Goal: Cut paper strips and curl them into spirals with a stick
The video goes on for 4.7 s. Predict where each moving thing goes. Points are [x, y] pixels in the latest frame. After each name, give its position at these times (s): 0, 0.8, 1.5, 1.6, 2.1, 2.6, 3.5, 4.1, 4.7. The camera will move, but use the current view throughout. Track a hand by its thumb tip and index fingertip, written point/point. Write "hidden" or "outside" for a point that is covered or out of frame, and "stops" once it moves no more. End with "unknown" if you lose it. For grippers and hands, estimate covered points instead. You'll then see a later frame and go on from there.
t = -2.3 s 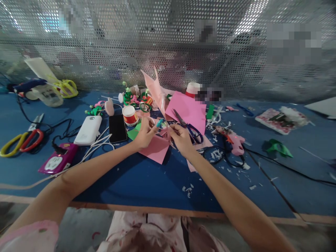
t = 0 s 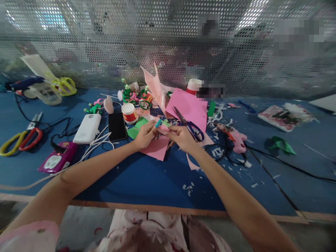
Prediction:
left hand: [158, 126]/[157, 136] [160, 127]/[159, 134] [165, 133]/[165, 130] [165, 133]/[164, 128] [162, 132]/[164, 125] [163, 130]/[163, 129] [165, 133]/[164, 130] [161, 130]/[161, 126] [163, 132]/[166, 127]
right hand: [162, 133]/[160, 135] [164, 128]/[166, 131] [166, 131]/[166, 137] [167, 131]/[167, 137] [167, 128]/[169, 136] [168, 126]/[168, 133] [164, 129]/[167, 133] [161, 134]/[165, 137] [158, 138]/[164, 141]

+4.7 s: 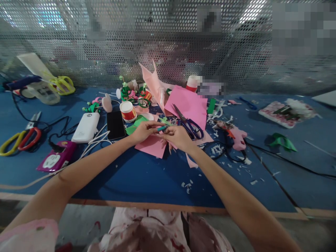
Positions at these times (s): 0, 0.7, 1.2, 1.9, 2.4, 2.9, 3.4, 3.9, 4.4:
pink paper strip: [162, 132] [162, 132] [169, 140] [164, 132] [163, 131] [161, 131] [162, 132] stops
left hand: [161, 130]/[164, 125] [160, 129]/[158, 122] [160, 130]/[157, 116] [163, 129]/[158, 137] [161, 125]/[159, 137] [163, 125]/[159, 137] [161, 128]/[160, 129] [165, 131]/[163, 128] [163, 130]/[164, 128]
right hand: [156, 136]/[163, 139] [157, 134]/[163, 138] [162, 125]/[162, 132] [163, 125]/[165, 133] [162, 126]/[165, 132] [164, 126]/[165, 134] [158, 132]/[164, 136] [168, 126]/[162, 135] [162, 132]/[163, 135]

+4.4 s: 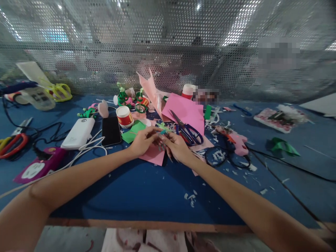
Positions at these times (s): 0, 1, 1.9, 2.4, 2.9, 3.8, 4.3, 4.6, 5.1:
left hand: [161, 135]/[162, 132] [158, 130]/[155, 139] [160, 134]/[157, 141] [159, 132]/[156, 140] [164, 140]/[162, 140] [162, 135]/[159, 138] [161, 133]/[159, 132] [162, 134]/[164, 129] [162, 136]/[162, 128]
right hand: [160, 136]/[161, 140] [166, 133]/[164, 144] [164, 135]/[165, 147] [162, 137]/[163, 144] unknown

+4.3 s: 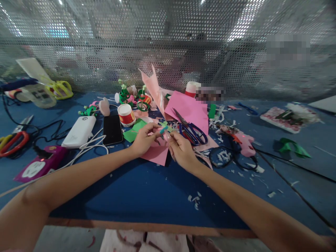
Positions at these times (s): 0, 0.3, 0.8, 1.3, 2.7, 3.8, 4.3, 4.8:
pink paper strip: [166, 137] [167, 135] [166, 132] [167, 135] [171, 140] [174, 146] [164, 133] [163, 132]
left hand: [164, 132]/[162, 131] [164, 133]/[166, 128] [164, 136]/[165, 127] [164, 134]/[165, 126] [167, 139]/[162, 130] [167, 137]/[167, 134] [161, 130]/[161, 124] [164, 136]/[164, 125]
right hand: [167, 136]/[167, 144] [168, 135]/[168, 143] [171, 132]/[170, 142] [170, 133]/[172, 144] [172, 131]/[176, 133] [169, 132]/[172, 137] [164, 136]/[168, 146] [165, 136]/[166, 146]

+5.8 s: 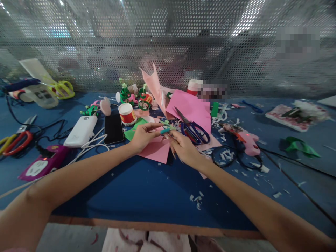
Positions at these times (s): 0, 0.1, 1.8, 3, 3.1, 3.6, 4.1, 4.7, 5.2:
pink paper strip: [166, 134] [166, 134] [164, 131] [165, 132] [166, 132] [165, 131] [170, 138] [174, 151] [176, 158]
left hand: [164, 132]/[164, 125] [164, 132]/[163, 125] [159, 126]/[158, 137] [164, 130]/[163, 137] [164, 129]/[163, 138] [161, 128]/[165, 124] [157, 126]/[153, 134] [163, 132]/[158, 140] [164, 133]/[158, 141]
right hand: [165, 135]/[165, 142] [165, 135]/[166, 142] [166, 135]/[165, 137] [167, 135]/[166, 138] [166, 136]/[165, 140] [164, 136]/[163, 136] [168, 132]/[167, 138] [163, 142]/[163, 136] [164, 145]/[163, 142]

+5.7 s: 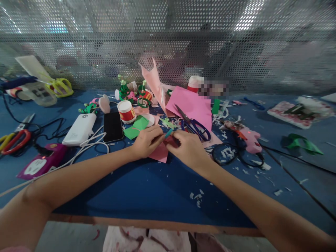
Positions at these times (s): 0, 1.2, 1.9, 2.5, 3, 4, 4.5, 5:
pink paper strip: [170, 141] [169, 159] [170, 162] [169, 161] [174, 138] [166, 135] [167, 132] [168, 133]
left hand: [166, 135]/[160, 143] [170, 136]/[161, 143] [174, 147]/[162, 141] [171, 148]/[165, 143] [167, 134]/[161, 136] [171, 139]/[165, 139] [169, 135]/[167, 138] [171, 136]/[168, 137]
right hand: [167, 142]/[169, 144] [171, 138]/[172, 144] [166, 143]/[169, 149] [167, 142]/[169, 148] [175, 126]/[165, 134] [162, 135]/[170, 141] [167, 131]/[170, 143] [166, 130]/[169, 142]

